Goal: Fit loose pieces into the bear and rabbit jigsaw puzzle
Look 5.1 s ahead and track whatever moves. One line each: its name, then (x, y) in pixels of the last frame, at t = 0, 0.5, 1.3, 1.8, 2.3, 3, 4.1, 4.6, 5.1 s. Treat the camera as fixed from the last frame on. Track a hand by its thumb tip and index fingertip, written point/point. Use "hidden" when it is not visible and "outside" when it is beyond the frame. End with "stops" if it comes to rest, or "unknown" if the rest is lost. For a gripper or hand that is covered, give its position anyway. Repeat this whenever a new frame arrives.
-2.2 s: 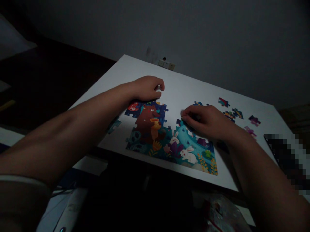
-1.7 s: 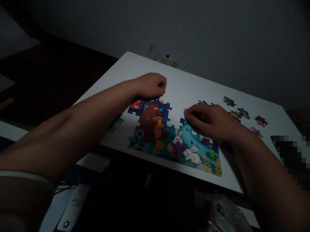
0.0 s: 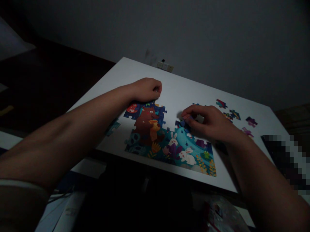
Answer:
blue puzzle piece with leaf pattern: (185, 122) (185, 123) (174, 122) (170, 121) (191, 111) (171, 117) (165, 122) stops
right hand: (186, 122)/(181, 119) (188, 117)/(181, 118) (180, 121)/(177, 117) (175, 121)/(169, 117) (194, 108)/(187, 106) (177, 116)/(172, 111) (169, 125)/(166, 118) (205, 106)/(195, 101) (200, 111)/(198, 105)

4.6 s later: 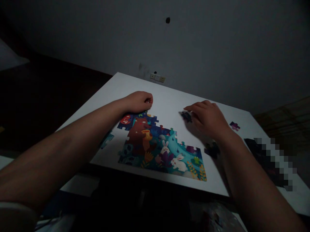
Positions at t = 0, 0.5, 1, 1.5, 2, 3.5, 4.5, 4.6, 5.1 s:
navy and yellow puzzle piece: (213, 123) (213, 123) (213, 123) (213, 123) (215, 122) (163, 118) (161, 120) (161, 120) (166, 117)
right hand: (191, 115)/(182, 111) (188, 119)/(186, 114) (192, 115)/(187, 111) (225, 118)/(220, 113) (218, 120)/(220, 122) (166, 120)/(160, 118) (171, 122)/(162, 113) (172, 123)/(161, 114) (168, 122)/(171, 119)

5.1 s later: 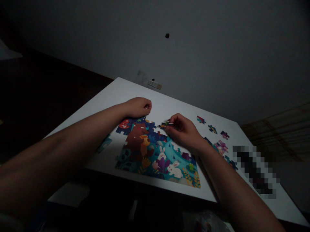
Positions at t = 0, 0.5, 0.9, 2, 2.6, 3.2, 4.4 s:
right hand: (167, 129)/(169, 125) (166, 127)/(164, 123) (167, 127)/(166, 125) (166, 130)/(163, 124) stops

